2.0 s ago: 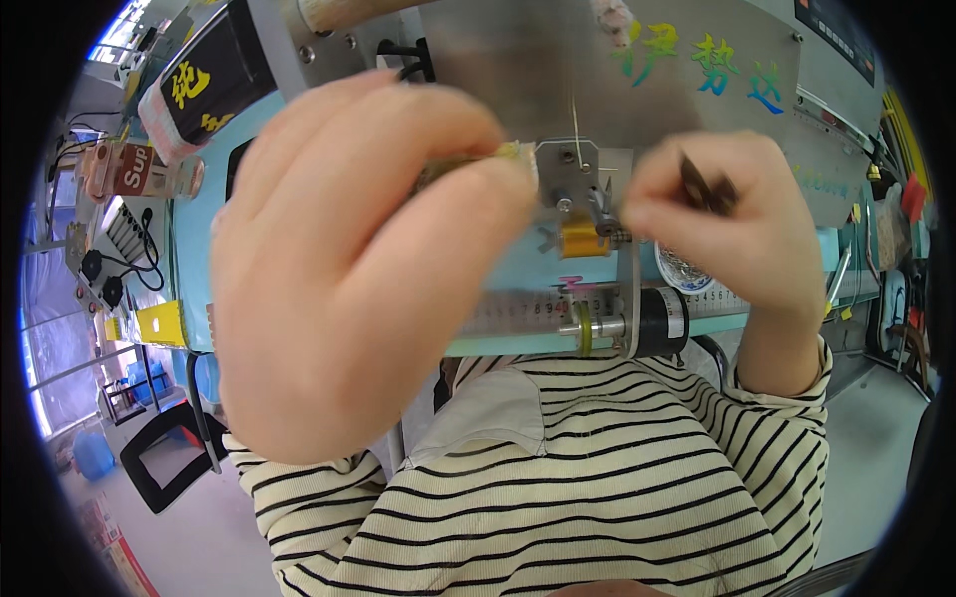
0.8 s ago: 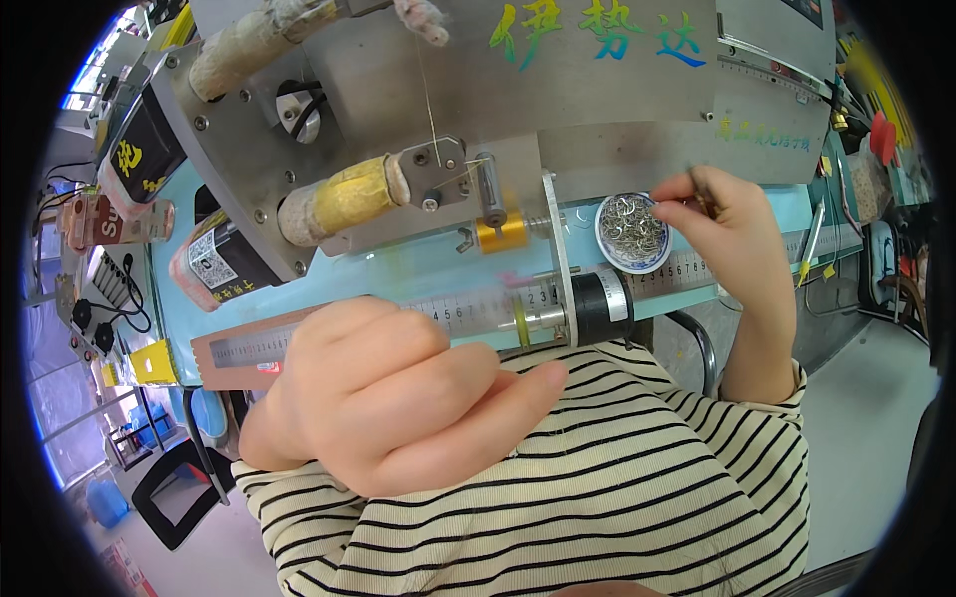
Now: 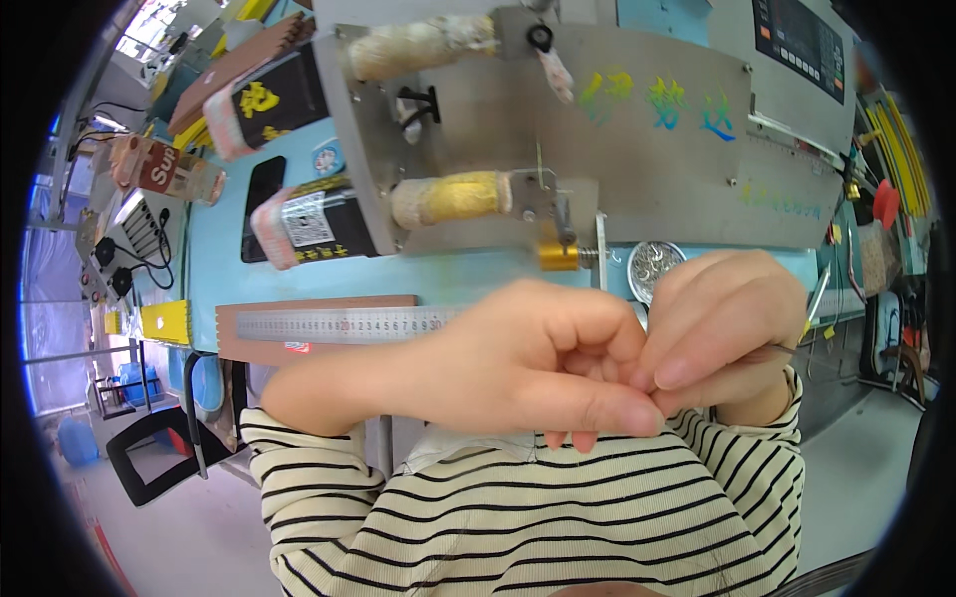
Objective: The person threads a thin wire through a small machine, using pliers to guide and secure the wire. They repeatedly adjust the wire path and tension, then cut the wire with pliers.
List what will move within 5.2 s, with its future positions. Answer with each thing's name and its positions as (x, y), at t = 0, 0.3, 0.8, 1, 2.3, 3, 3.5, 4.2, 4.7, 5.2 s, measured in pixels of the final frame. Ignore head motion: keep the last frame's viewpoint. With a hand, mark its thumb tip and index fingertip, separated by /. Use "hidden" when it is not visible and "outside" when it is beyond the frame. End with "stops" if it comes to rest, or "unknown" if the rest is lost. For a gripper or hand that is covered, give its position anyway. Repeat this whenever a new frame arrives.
yellow-handled thread snips: (754, 360) (725, 311) (737, 195) (706, 75) (651, 24) (616, 67) (614, 61) (647, 79) (639, 31) (656, 94)
small silver fish hook: hidden (607, 349) (597, 94) (587, 44) (547, 49) (541, 48) (534, 47) (551, 42) stops
white-taped spindle clamp with lever: (456, 40) (456, 40) (456, 40) (519, 34) (514, 28) (517, 31) (511, 26) outside (481, 48) (479, 56)
left hand: (641, 426)/(622, 405) (600, 395)/(581, 379) (533, 232)/(499, 193) (458, 63)/outside (457, 82)/(437, 39) (491, 95)/(433, 80) (439, 81)/(410, 78) outside (399, 80)/(427, 11) (405, 72)/(415, 30)
right hand: (644, 419)/(654, 384) (599, 373)/(615, 328) (630, 210)/(637, 202) (618, 61)/(624, 65) (574, 42)/(586, 66) (569, 35)/(580, 74) (561, 37)/(565, 85) (543, 81)/(553, 35) (556, 33)/(559, 36) (571, 55)/(571, 55)

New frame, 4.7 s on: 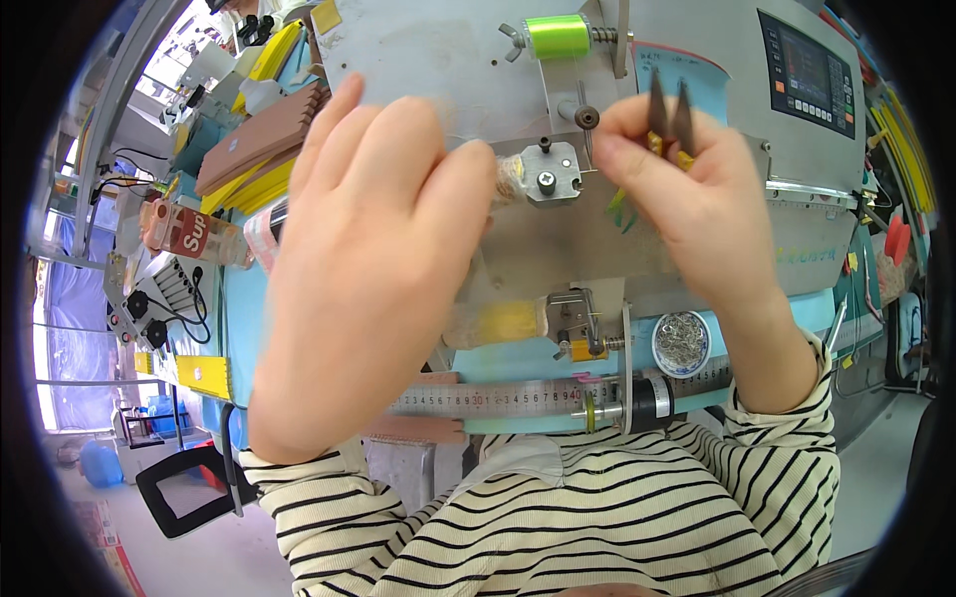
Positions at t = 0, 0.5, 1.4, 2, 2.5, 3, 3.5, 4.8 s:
yellow-handled thread snips: (671, 145) (685, 224) (868, 314) (764, 157) (775, 149) (760, 275) (675, 303) (637, 296)
white-taped spindle clamp with lever: (523, 176) (520, 177) (482, 164) stops
yellow-taped spindle clamp: (511, 321) (511, 321) (511, 321) (511, 321) (511, 321) (558, 311) (542, 322) hidden
left hand: (447, 212)/(470, 147) (452, 203)/(463, 175) (500, 267)/(514, 241) (489, 208)/(500, 148) (481, 163)/(475, 116) (508, 342)/(527, 277) (517, 320)/(519, 305) (561, 274)/(583, 250)
right hand: (593, 152)/(594, 152) (608, 183)/(608, 183) (801, 316)/(789, 227) (706, 132)/(688, 116) (717, 137)/(696, 117) (719, 257)/(690, 243) (671, 332)/(659, 269) (657, 311)/(639, 272)

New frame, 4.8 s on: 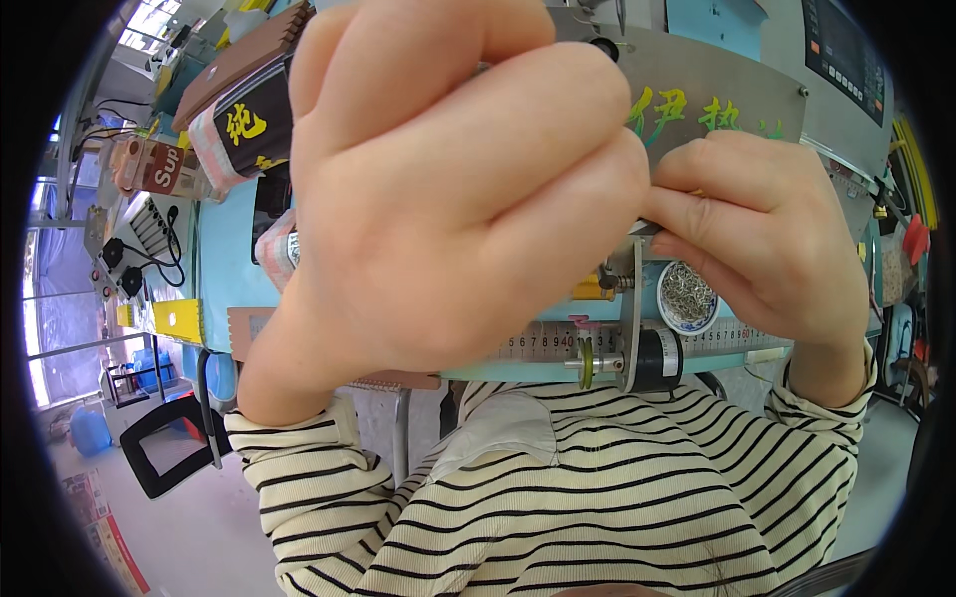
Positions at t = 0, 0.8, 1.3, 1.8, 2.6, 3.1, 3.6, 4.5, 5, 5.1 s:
yellow-handled thread snips: (651, 227) (649, 220) (769, 161) (703, 154) (672, 133) (870, 307) (867, 326) (862, 347) (854, 344) (842, 334)
white-taped spindle clamp with lever: (471, 57) (471, 57) (471, 57) (520, 50) (483, 49) stops
left hand: (561, 180)/(594, 140) (556, 135)/(561, 110) (431, 77)/outside (531, 93)/(475, 106) (523, 158)/(525, 180) (497, 169)/(484, 140) (608, 478)/(602, 462) (549, 372)/(541, 369) (556, 368)/(543, 369) (556, 368)/(543, 370)
right hand: (673, 249)/(657, 195) (675, 245)/(660, 176) (775, 95)/(680, 104) (710, 57)/(650, 145) (657, 44)/(632, 146) (833, 276)/(801, 259) (699, 373)/(700, 360) (841, 322)/(843, 311) (828, 325)/(827, 315) (823, 321)/(825, 304)

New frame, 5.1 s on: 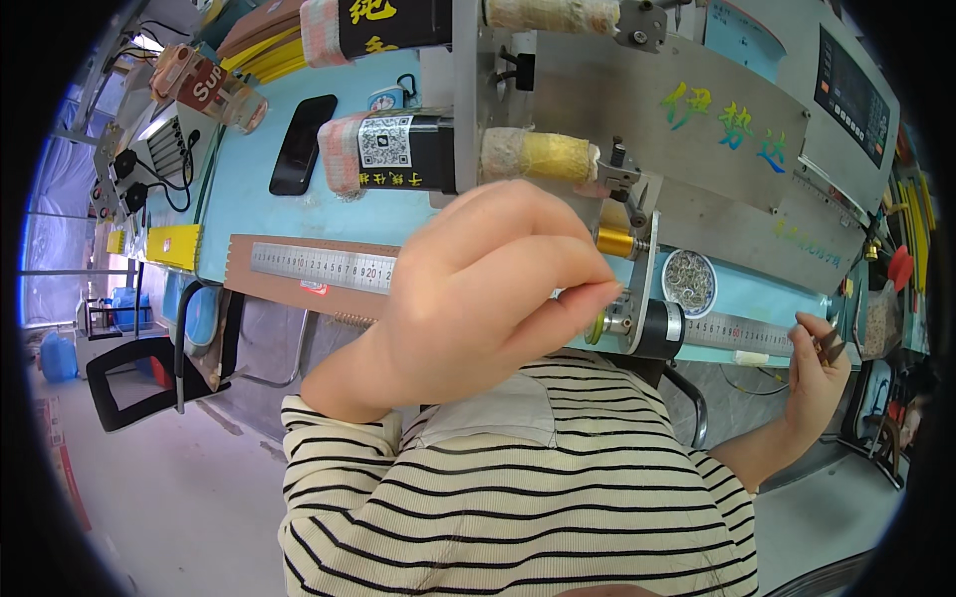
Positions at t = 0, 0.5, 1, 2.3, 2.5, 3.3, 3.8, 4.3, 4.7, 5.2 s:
yellow-handled thread snips: (826, 348) (758, 341) (780, 348) (759, 110) (768, 120) (844, 195) (818, 343) (927, 289) (651, 455) (712, 212)
white-taped spindle clamp with lever: (575, 15) (575, 15) (575, 15) (575, 15) (574, 18) (602, 24) (603, 20) (551, 7) stops
yellow-taped spindle clamp: (556, 157) (556, 157) (556, 157) (556, 157) (556, 157) (556, 157) (556, 157) (556, 157) (556, 157) (603, 176)
left hand: (590, 285)/(587, 271) (622, 319)/(647, 306) (612, 317)/(635, 298) (591, 72)/(596, 39) (606, 72)/(608, 58) (528, 25)/outside (520, 23)/outside (498, 60)/outside (697, 407)/(748, 329) (555, 159)/(598, 116)
right hand: (809, 334)/(813, 319) (684, 345)/(694, 322) (728, 345)/(736, 336) (704, 84)/(710, 99) (709, 90)/(714, 110) (784, 160)/(792, 158) (805, 312)/(808, 318) (916, 272)/(914, 278) (653, 416)/(658, 393) (683, 186)/(703, 133)

